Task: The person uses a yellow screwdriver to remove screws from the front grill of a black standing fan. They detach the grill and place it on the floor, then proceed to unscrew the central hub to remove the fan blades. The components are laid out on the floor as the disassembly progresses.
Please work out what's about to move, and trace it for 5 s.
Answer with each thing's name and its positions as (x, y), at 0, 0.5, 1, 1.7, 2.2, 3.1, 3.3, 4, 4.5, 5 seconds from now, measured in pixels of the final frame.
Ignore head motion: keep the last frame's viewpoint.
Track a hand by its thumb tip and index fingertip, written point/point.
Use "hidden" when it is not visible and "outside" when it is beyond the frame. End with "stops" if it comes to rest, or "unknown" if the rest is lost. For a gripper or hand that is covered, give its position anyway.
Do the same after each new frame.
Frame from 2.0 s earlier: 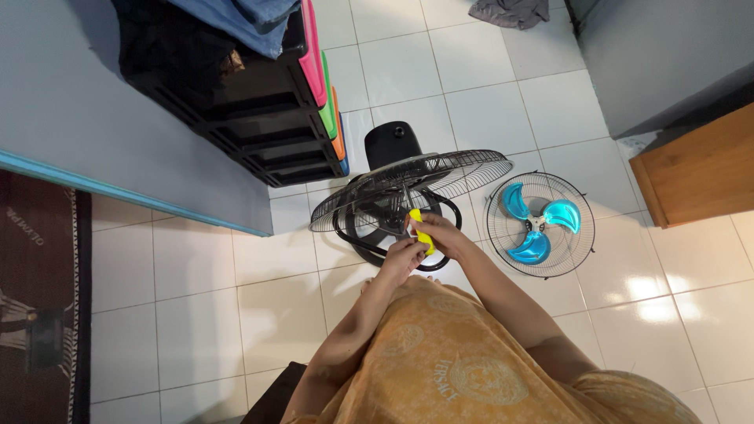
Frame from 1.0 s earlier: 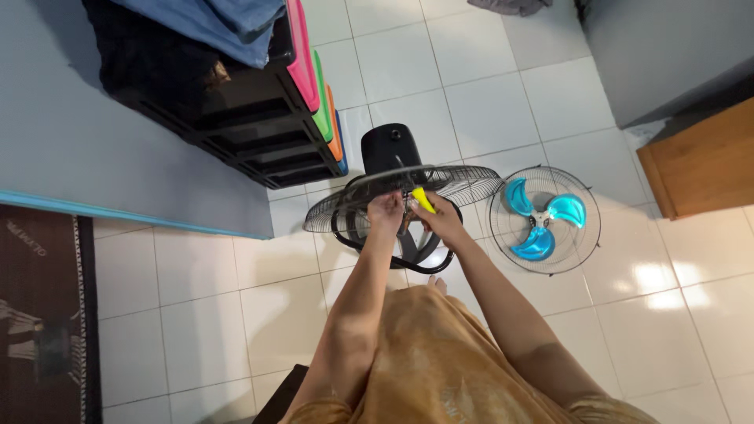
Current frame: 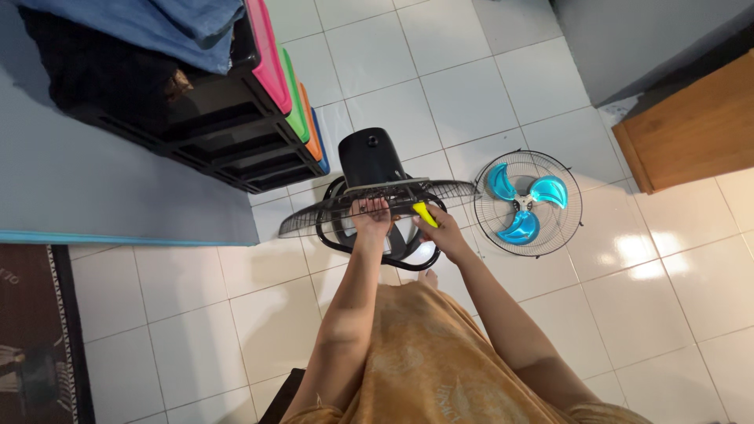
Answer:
yellow screwdriver: (424, 214) (441, 226) (452, 262) (455, 284) (493, 312) (433, 230) (431, 228) (448, 217) (443, 222) (436, 224)
black wire fan grill with open center ring: (379, 204) (385, 206) (389, 228) (400, 230) (404, 240) (399, 253) (399, 255) (378, 296) (367, 301) (376, 284)
left hand: (358, 197)/(363, 202) (366, 195)/(375, 201) (380, 203)/(387, 210) (376, 208)/(389, 208) (383, 216)/(391, 216) (392, 230)/(400, 234) (392, 234)/(397, 237) (365, 268)/(373, 268) (378, 293)/(378, 287) (383, 290)/(385, 283)
right hand: (415, 219)/(415, 210) (432, 230)/(433, 224) (441, 263)/(440, 266) (447, 281)/(441, 284) (478, 298)/(491, 307) (424, 243)/(440, 240) (424, 241)/(438, 239) (441, 226)/(448, 225) (435, 226)/(442, 228) (429, 228)/(434, 225)

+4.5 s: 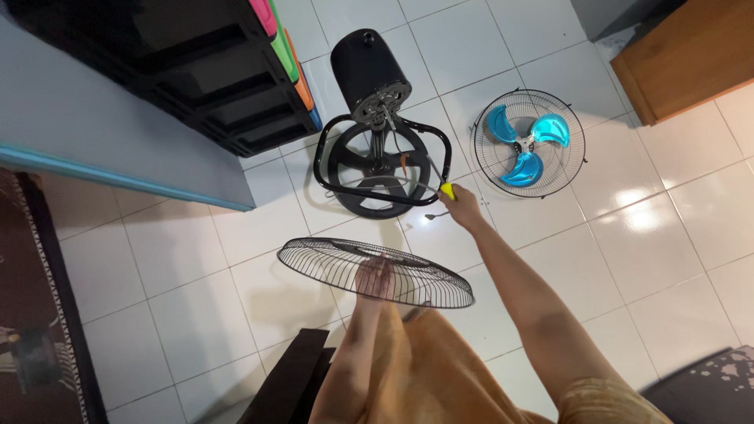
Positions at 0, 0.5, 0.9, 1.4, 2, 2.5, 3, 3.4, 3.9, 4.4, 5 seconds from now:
yellow screwdriver: (447, 190) (439, 194) (429, 197) (437, 200) (495, 316) (532, 389) outside outside (539, 404) (514, 365) (504, 339)
black wire fan grill with open center ring: (376, 269) (383, 248) (378, 251) (384, 254) (422, 298) (488, 354) (546, 361) (581, 353) (612, 339) (586, 298) (576, 278)
left hand: (386, 266)/(386, 261) (391, 264)/(392, 256) (388, 260)/(388, 255) (392, 260)/(392, 253) (404, 276)/(415, 269) (466, 317)/(467, 310) (527, 343)/(521, 332) (522, 331)/(519, 317) (483, 321)/(476, 298) (472, 308)/(468, 288) (480, 294)/(472, 280)
right hand: (439, 194)/(445, 196) (432, 199)/(437, 196) (424, 202)/(431, 198) (428, 201)/(433, 200) (472, 339)/(477, 300) (514, 398)/(530, 369) outside/(580, 414) (580, 422)/(578, 411) (547, 386)/(546, 380) (521, 352)/(521, 345) (510, 330)/(511, 324)

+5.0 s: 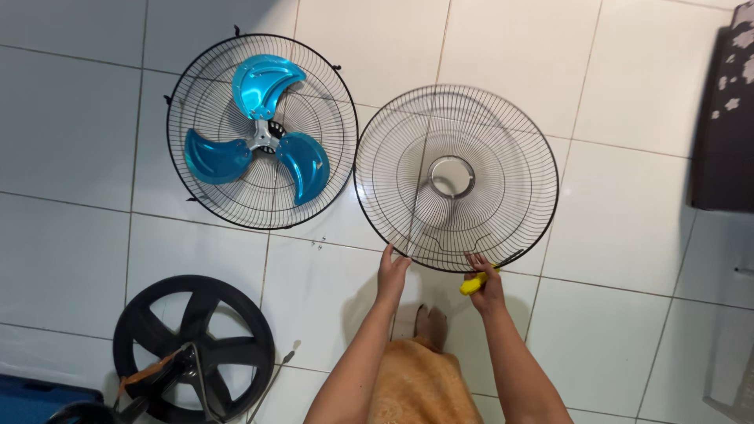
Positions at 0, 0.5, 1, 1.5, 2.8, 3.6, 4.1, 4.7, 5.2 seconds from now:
yellow screwdriver: (479, 279) (477, 262) (475, 258) (473, 261) (457, 389) (290, 184) (129, 121) outside outside
black wire fan grill with open center ring: (454, 177) (451, 157) (455, 158) (485, 133) stops
left hand: (406, 260)/(391, 245) (401, 237)/(397, 230) (400, 228)/(404, 226) (389, 251)/(392, 241) (323, 419)/(340, 379) outside outside outside outside
right hand: (476, 265)/(476, 249) (481, 238)/(477, 240) (480, 236)/(470, 237) (472, 242)/(473, 237) (428, 377)/(428, 361) (235, 175)/(260, 178) (62, 43)/(94, 83) outside outside

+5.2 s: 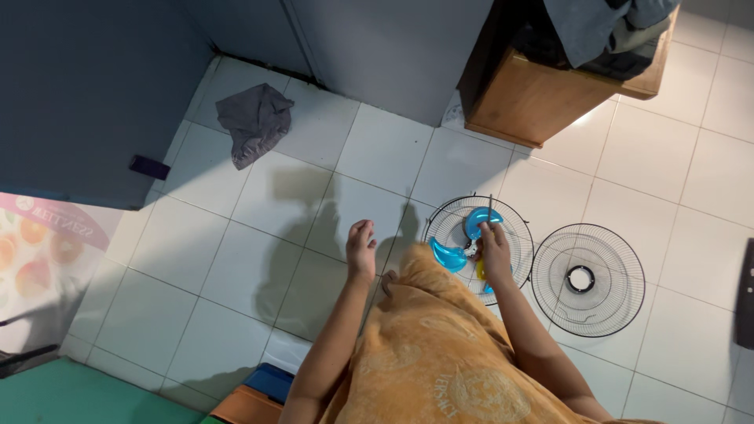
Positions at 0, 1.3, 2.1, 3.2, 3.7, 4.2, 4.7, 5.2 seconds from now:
yellow screwdriver: (485, 244) (445, 162) (398, 176) (403, 166) (397, 161) (390, 163) (395, 178) (399, 183)
left hand: (366, 224)/(367, 222) (385, 138)/(385, 136) (383, 147)/(385, 144) (383, 138)/(384, 137) (388, 138)/(387, 139) (400, 145)/(400, 143) (402, 139)/(406, 140) (405, 129)/(409, 129)
right hand: (484, 224)/(477, 227) (448, 152)/(445, 154) (410, 168)/(406, 167) (398, 162)/(399, 160) (393, 156)/(394, 157) (389, 157)/(389, 160) (390, 176)/(394, 175) (401, 174)/(406, 174)

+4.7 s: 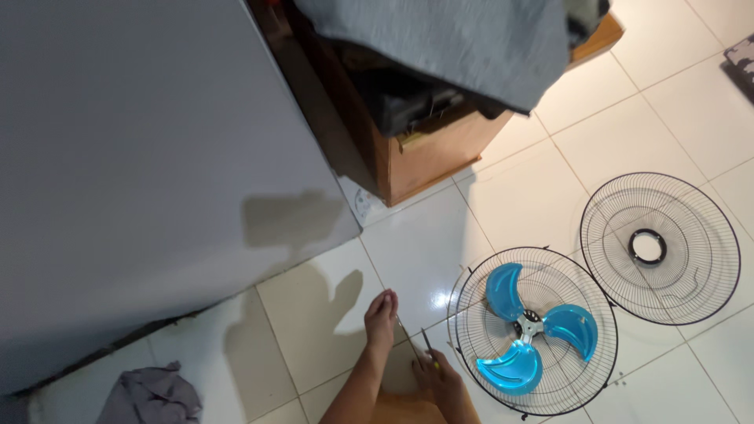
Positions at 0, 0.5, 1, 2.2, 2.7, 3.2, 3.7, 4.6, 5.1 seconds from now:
yellow screwdriver: (432, 357) (464, 386) outside outside outside outside outside outside outside
left hand: (387, 294)/(389, 288) (394, 300)/(397, 292) (432, 327)/(438, 313) outside outside outside outside outside outside
right hand: (424, 361)/(427, 353) (454, 371)/(455, 359) outside/(534, 423) outside outside outside outside outside outside

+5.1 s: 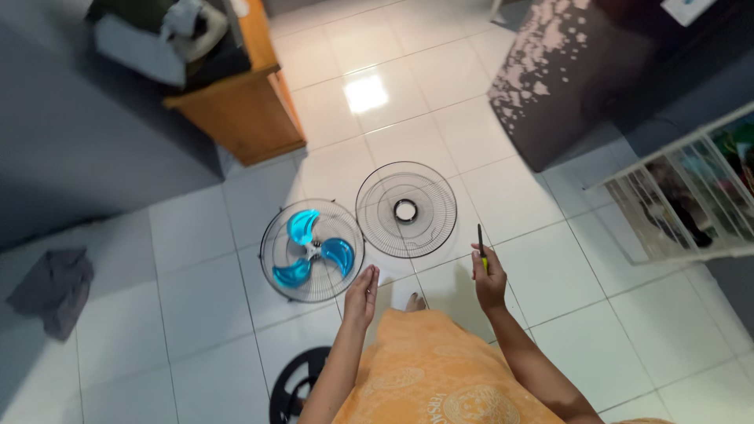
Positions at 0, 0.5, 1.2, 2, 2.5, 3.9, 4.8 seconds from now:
yellow screwdriver: (483, 257) (500, 288) (501, 357) (474, 335) (454, 329) (429, 311) (454, 333)
left hand: (368, 273)/(371, 267) (399, 316)/(399, 312) (427, 368)/(423, 360) (421, 349)/(417, 349) (401, 328)/(398, 328) (398, 311)/(392, 311) (422, 347)/(425, 358)
right hand: (475, 253)/(472, 247) (492, 289)/(487, 281) (495, 361)/(488, 352) (471, 338)/(465, 335) (451, 323)/(446, 321) (426, 307)/(422, 304) (450, 339)/(453, 319)

